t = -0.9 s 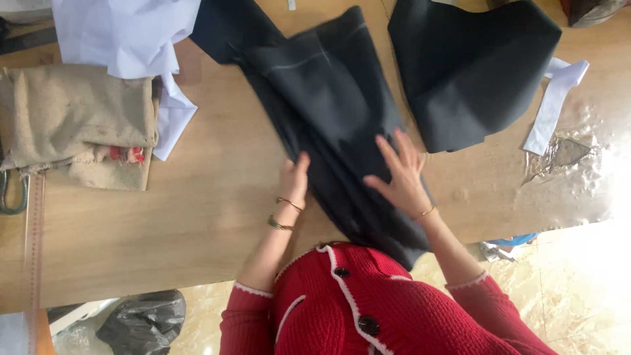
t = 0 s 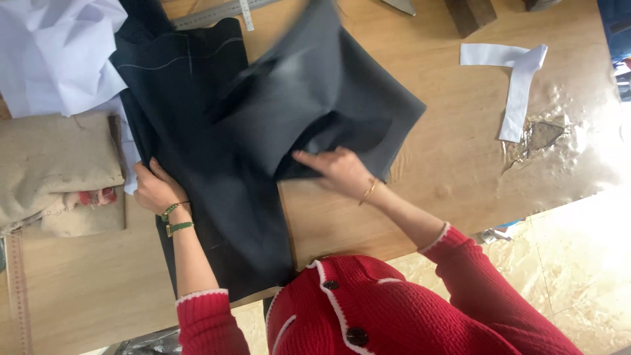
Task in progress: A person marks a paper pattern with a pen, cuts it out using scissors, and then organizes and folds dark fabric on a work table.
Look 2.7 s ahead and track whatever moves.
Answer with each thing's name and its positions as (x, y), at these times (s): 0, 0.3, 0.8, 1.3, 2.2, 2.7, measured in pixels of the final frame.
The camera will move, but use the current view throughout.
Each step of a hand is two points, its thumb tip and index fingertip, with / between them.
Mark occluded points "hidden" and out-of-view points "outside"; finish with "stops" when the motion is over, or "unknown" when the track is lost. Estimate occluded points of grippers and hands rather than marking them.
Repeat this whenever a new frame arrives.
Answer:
large dark fabric panel with chalk lines: (207, 163) (215, 184) (213, 187) (210, 168) (222, 174) (222, 174)
folded dark gray fabric remnant: (320, 104) (291, 119) (287, 111) (311, 116) outside outside
small rectangular dark fabric piece: hidden hidden hidden hidden (244, 155) (259, 152)
left hand: (152, 159)/(147, 165) (152, 161)/(148, 168) (150, 159)/(147, 166) (164, 157)/(130, 156) (274, 158)/(270, 148) (244, 155)/(239, 152)
right hand: (313, 177)/(299, 155) (311, 199)/(301, 163) (295, 174)/(283, 162) (330, 125)/(348, 97) (321, 104)/(328, 69) (306, 149)/(310, 139)

